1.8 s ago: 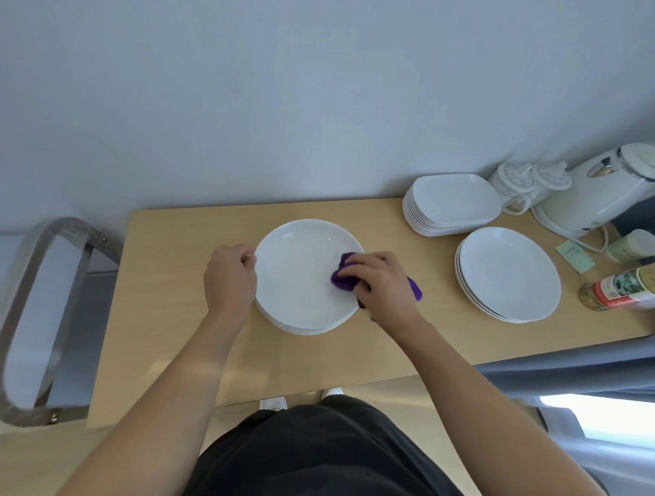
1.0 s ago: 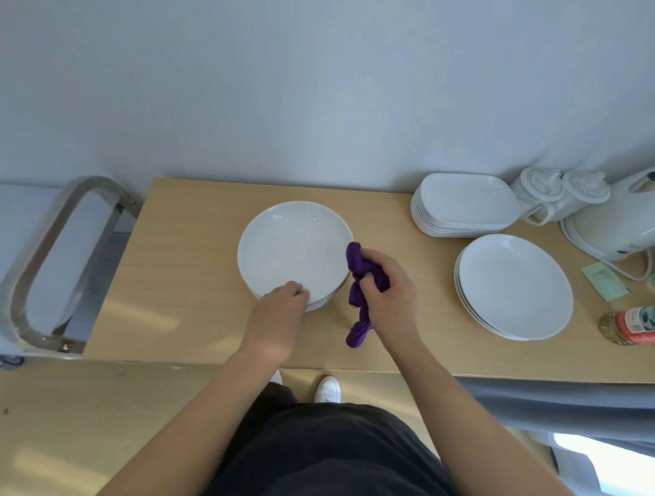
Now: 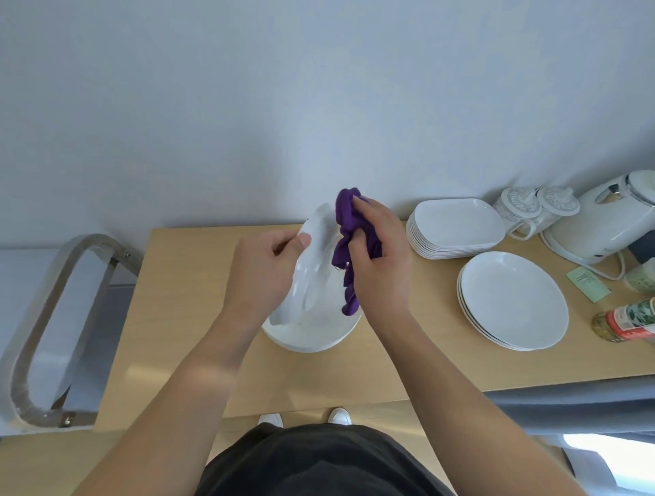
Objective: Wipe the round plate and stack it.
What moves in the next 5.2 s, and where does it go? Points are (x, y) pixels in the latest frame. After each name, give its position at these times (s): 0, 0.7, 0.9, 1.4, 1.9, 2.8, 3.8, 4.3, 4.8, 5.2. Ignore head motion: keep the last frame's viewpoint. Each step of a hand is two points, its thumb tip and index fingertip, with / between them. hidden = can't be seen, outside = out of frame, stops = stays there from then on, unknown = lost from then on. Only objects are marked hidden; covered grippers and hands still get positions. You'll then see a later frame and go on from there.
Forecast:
purple cloth: (350, 241) (337, 237) (295, 269) (329, 235) (373, 287) (461, 300) (461, 300) (461, 300) (461, 300) (426, 302)
round white plate: (307, 264) (296, 259) (279, 252) (285, 259) (334, 251) (512, 284) (527, 297) (514, 298) stops
left hand: (307, 235)/(299, 256) (291, 231)/(296, 248) (275, 215)/(276, 233) (276, 226)/(270, 253) (320, 225)/(317, 250) (537, 312)/(535, 311) (473, 281)/(467, 295) (463, 282)/(453, 293) (450, 284)/(437, 288) (402, 282)/(397, 285)
right hand: (363, 235)/(355, 199) (349, 237)/(337, 203) (309, 283)/(289, 263) (347, 234)/(334, 195) (382, 287)/(384, 256) (567, 294)/(564, 293) (588, 315)/(585, 301) (571, 319)/(572, 304) (517, 293)/(519, 275) (407, 337)/(412, 297)

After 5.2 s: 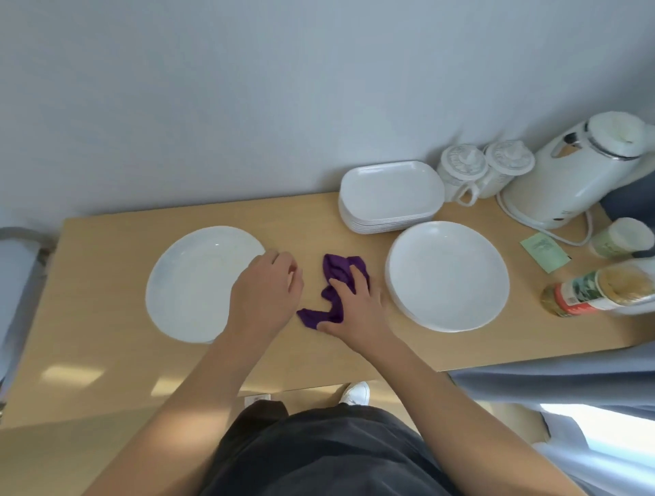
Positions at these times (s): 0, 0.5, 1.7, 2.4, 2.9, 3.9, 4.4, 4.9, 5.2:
purple cloth: (336, 286) (290, 256) (148, 297) (159, 277) (159, 305) (180, 324) (153, 290) (235, 277) (243, 302)
left hand: (295, 268)/(292, 271) (216, 267)/(217, 267) (147, 265)/(158, 254) (146, 266)/(164, 258) (147, 265)/(159, 255) (143, 266)/(156, 254) (143, 264)/(155, 254) (142, 266)/(155, 254) (191, 298)/(199, 284)
right hand: (320, 324)/(332, 279) (294, 277)/(303, 252) (180, 316)/(168, 299) (186, 299)/(180, 281) (182, 314)/(187, 299) (223, 315)/(201, 313) (176, 310)/(171, 291) (257, 289)/(254, 267) (269, 299)/(264, 274)

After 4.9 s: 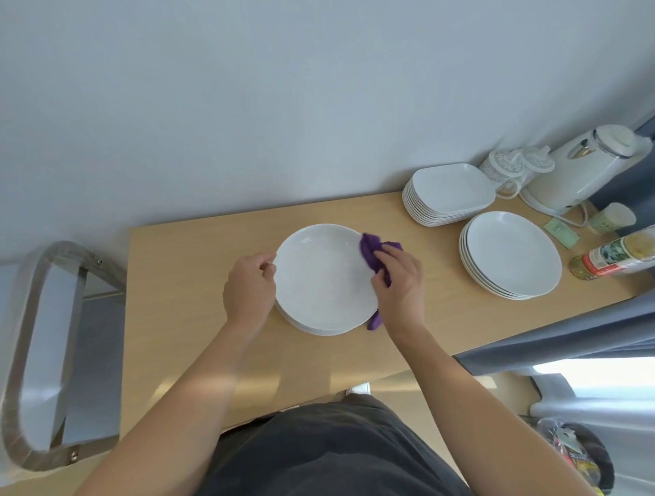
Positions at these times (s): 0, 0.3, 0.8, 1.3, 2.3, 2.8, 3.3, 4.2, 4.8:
purple cloth: (378, 264) (392, 285) (384, 296) (382, 296) (340, 206) (347, 231) (317, 275) (425, 276) (435, 302)
round white plate: (327, 277) (327, 277) (327, 277) (332, 276) (351, 256) (339, 252) (321, 231) (450, 221) (516, 237)
left hand: (266, 264)/(273, 253) (328, 290)/(323, 278) (364, 315)/(359, 302) (355, 318)/(360, 303) (348, 216)/(352, 248) (338, 215)/(331, 244) (315, 190)/(311, 205) (450, 209)/(436, 233) (564, 263)/(535, 269)
right hand: (383, 276)/(377, 256) (403, 282)/(395, 261) (411, 290)/(398, 271) (418, 293)/(404, 275) (372, 184)/(357, 178) (367, 187)/(357, 178) (322, 278)/(319, 272) (456, 232)/(451, 222) (558, 240)/(552, 230)

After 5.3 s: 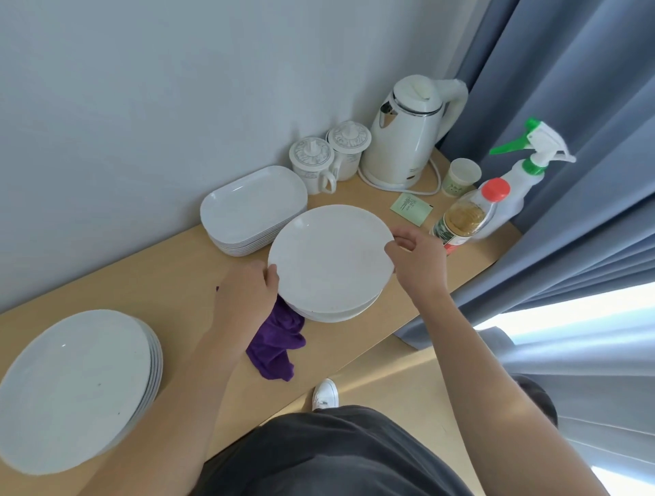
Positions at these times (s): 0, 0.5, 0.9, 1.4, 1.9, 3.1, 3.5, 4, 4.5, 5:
purple cloth: (274, 340) (274, 340) (274, 340) (274, 340) (250, 327) (85, 346) (136, 348) (84, 353) (145, 349) (118, 392)
left hand: (270, 264)/(261, 288) (277, 269)/(268, 288) (276, 272)/(267, 292) (246, 285)/(243, 288) (135, 344)/(144, 338) outside stops
right hand: (393, 247)/(384, 231) (392, 260)/(382, 244) (389, 261)/(378, 250) (293, 273)/(287, 251) (241, 337)/(227, 310) (42, 406)/(40, 370) (93, 394)/(95, 367) (48, 414)/(34, 388) (105, 405)/(97, 378) (85, 424)/(77, 423)

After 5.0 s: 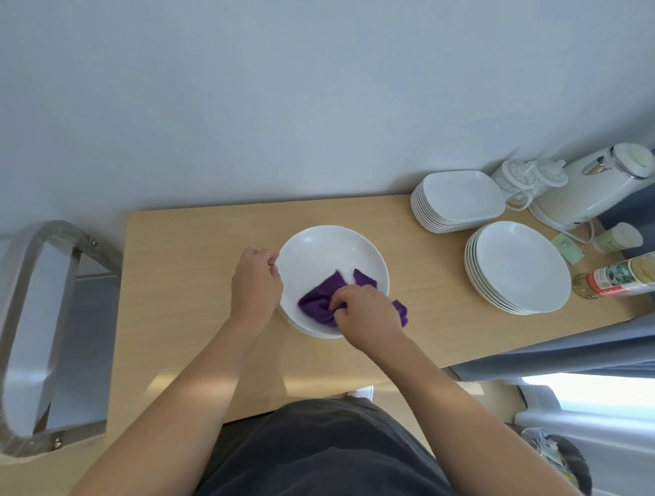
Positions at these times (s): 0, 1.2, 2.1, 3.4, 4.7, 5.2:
purple cloth: (333, 299) (383, 279) (359, 262) (415, 309) (399, 310) (424, 240)
round white plate: (333, 280) (333, 280) (333, 280) (333, 280) (348, 277) (378, 263)
left hand: (266, 267)/(275, 254) (266, 269)/(274, 252) (288, 301)/(289, 283) (361, 302)/(354, 293) (385, 308)/(376, 314) (391, 237)/(402, 238)
right hand: (348, 309)/(330, 307) (410, 287)/(399, 267) (364, 283)/(360, 273) (436, 297)/(431, 295) (403, 326)/(404, 315) (429, 243)/(432, 220)

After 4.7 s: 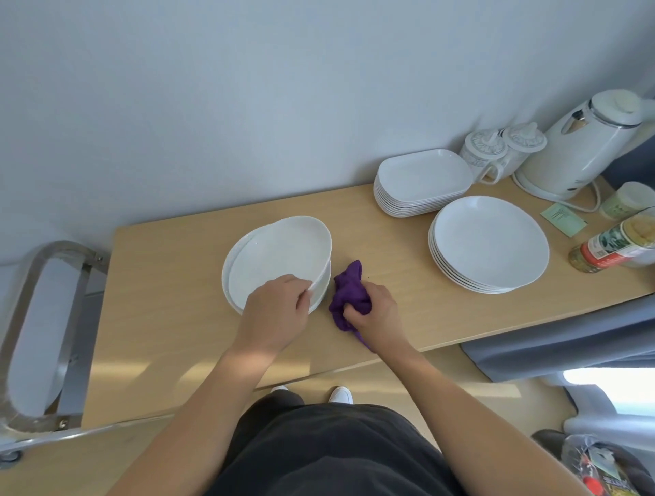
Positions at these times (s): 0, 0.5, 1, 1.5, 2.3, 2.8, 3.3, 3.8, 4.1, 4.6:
purple cloth: (349, 296) (316, 216) (286, 207) (290, 197) (287, 215) (344, 261) (391, 297) stops
round white plate: (280, 264) (278, 243) (247, 238) (230, 227) (215, 217) (269, 211) (408, 216) (510, 223) (529, 224) (509, 233)
left hand: (305, 289)/(306, 297) (267, 214)/(282, 215) (243, 206)/(257, 207) (229, 197)/(243, 200) (214, 192)/(230, 201) (259, 194)/(274, 205) (429, 229)/(432, 234) (448, 205)/(433, 214) (455, 220)/(443, 236) (445, 227)/(438, 243)
right hand: (345, 309)/(351, 300) (306, 217)/(325, 197) (275, 209)/(280, 191) (283, 185)/(277, 181) (287, 196)/(283, 181) (349, 253)/(352, 245) (464, 202)/(456, 220) (565, 234)/(551, 221) (589, 240)/(575, 216) (552, 257)/(544, 252)

